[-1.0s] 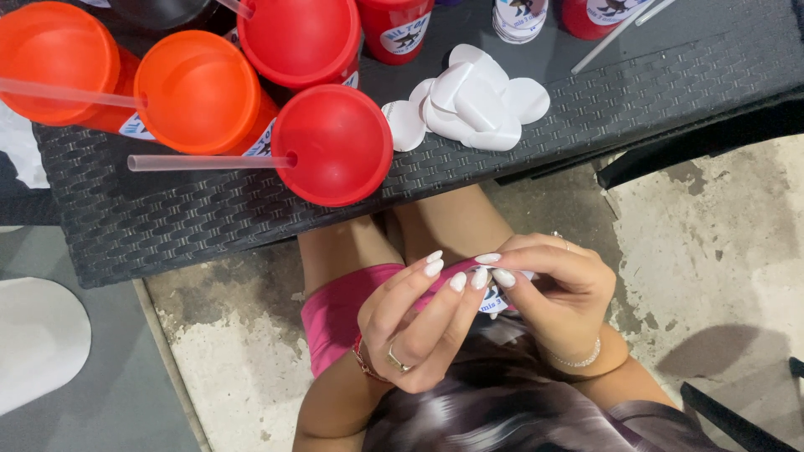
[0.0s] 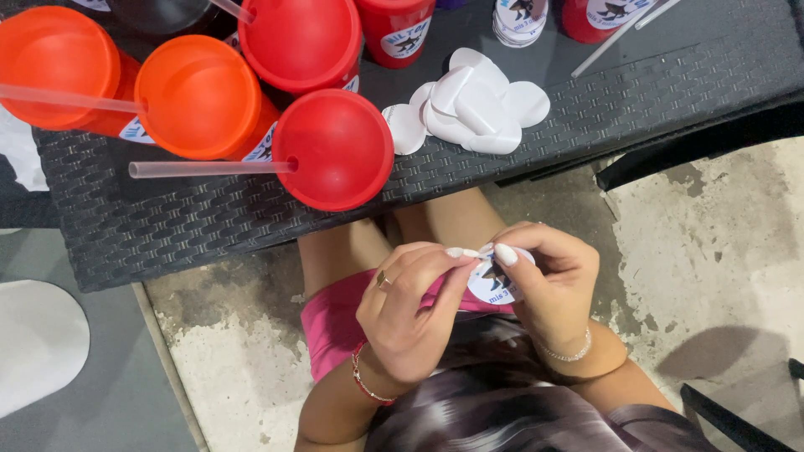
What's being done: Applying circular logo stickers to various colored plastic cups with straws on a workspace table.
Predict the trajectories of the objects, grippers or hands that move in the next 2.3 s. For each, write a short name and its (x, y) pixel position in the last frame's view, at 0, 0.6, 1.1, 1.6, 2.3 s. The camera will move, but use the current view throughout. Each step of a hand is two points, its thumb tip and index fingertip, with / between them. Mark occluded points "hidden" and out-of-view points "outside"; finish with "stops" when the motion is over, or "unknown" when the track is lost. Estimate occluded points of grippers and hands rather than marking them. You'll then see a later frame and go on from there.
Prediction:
round logo sticker: (494, 279) (481, 250) (479, 206) (500, 173) (521, 194)
left hand: (474, 259)/(457, 254) (464, 239)/(464, 228) (467, 195)/(462, 183) (474, 174)/(473, 162) (484, 194)/(489, 190)
right hand: (498, 248)/(492, 258) (495, 233)/(490, 235) (493, 195)/(487, 198) (492, 168)/(503, 158) (503, 191)/(522, 169)

